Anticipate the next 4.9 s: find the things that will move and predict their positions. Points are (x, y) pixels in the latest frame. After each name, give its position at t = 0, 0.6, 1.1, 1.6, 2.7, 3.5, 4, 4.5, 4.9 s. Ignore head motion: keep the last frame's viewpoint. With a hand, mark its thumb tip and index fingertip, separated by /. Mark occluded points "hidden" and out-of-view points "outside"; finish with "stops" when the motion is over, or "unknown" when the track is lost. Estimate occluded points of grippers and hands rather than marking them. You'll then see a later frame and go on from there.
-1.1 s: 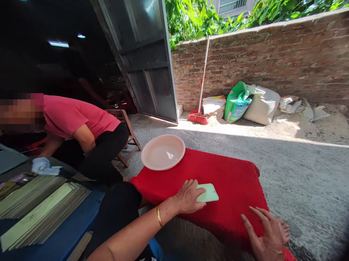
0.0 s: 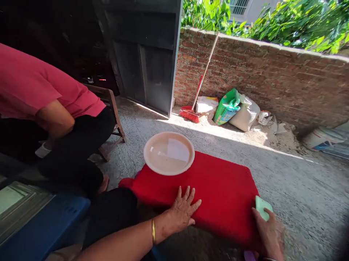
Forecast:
mint green scrub brush: (264, 208) (203, 178) (192, 178) (244, 184) (230, 169) (250, 165) (197, 152) (201, 156) (204, 159)
left hand: (196, 223)/(200, 201) (197, 225)/(201, 211) (201, 232)/(200, 225) (204, 225)/(205, 199) (203, 228)/(206, 203) (200, 221)/(205, 204) (201, 213)/(206, 202) (203, 227)/(206, 203) (203, 227)/(206, 202)
right hand: (253, 205)/(260, 209) (196, 182)/(202, 177) (188, 184)/(192, 178) (228, 180)/(234, 180) (223, 171)/(225, 171) (247, 165)/(252, 168) (194, 154)/(197, 153) unknown

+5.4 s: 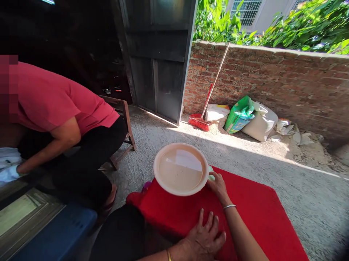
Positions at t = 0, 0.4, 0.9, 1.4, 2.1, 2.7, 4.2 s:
mint green scrub brush: (211, 173) (214, 181) (222, 189) (223, 196) (215, 208) (201, 213) (224, 220)
left hand: outside/(225, 232) outside/(225, 231) outside/(229, 242) outside/(211, 255) (195, 188)/(192, 174) (193, 200)/(191, 190) (183, 194)/(188, 193)
right hand: (207, 177)/(210, 174) (208, 186)/(211, 183) (214, 194)/(218, 191) (215, 201)/(218, 198) (213, 216)/(213, 210) (202, 223)/(202, 215) (217, 228)/(219, 221)

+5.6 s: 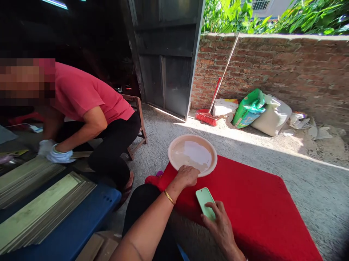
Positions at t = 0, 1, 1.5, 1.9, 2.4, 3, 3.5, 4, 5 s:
mint green scrub brush: (207, 204) (255, 220) (253, 217) (227, 224) (236, 239) (276, 245) (250, 221) (279, 211) (288, 190)
right hand: (206, 211)/(206, 206) (247, 223)/(249, 220) (243, 221)/(246, 218) (227, 241)/(226, 229) (237, 253)/(236, 243) (271, 254)/(270, 245) (247, 230)/(246, 222) (271, 212)/(272, 212) (278, 187)/(284, 191)

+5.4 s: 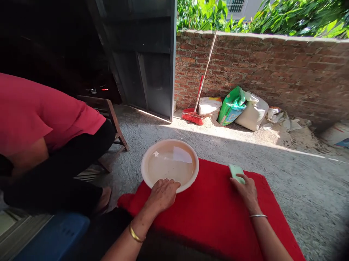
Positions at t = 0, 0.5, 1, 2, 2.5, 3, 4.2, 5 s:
mint green scrub brush: (237, 174) (203, 167) (207, 173) (183, 214) (165, 235) (195, 194) (202, 224) (251, 255)
left hand: (173, 189)/(178, 189) (172, 190)/(177, 191) (174, 189)/(178, 189) (187, 189)/(184, 187) (186, 187)/(182, 186) stops
right hand: (232, 178)/(235, 176) (197, 170)/(199, 167) (202, 178)/(204, 175) (182, 227)/(182, 216) (166, 255)/(163, 240) (191, 201)/(195, 195) (200, 238)/(200, 224) outside/(246, 254)

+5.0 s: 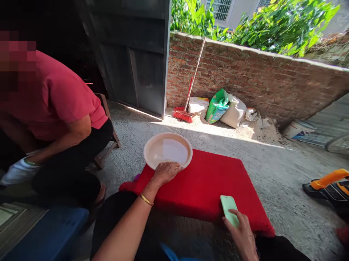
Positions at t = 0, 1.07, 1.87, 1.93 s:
mint green scrub brush: (230, 210) (209, 171) (254, 193) (238, 191)
right hand: (225, 217)/(227, 211) (203, 175)/(206, 173) (240, 194)/(240, 195) (233, 195)/(233, 194)

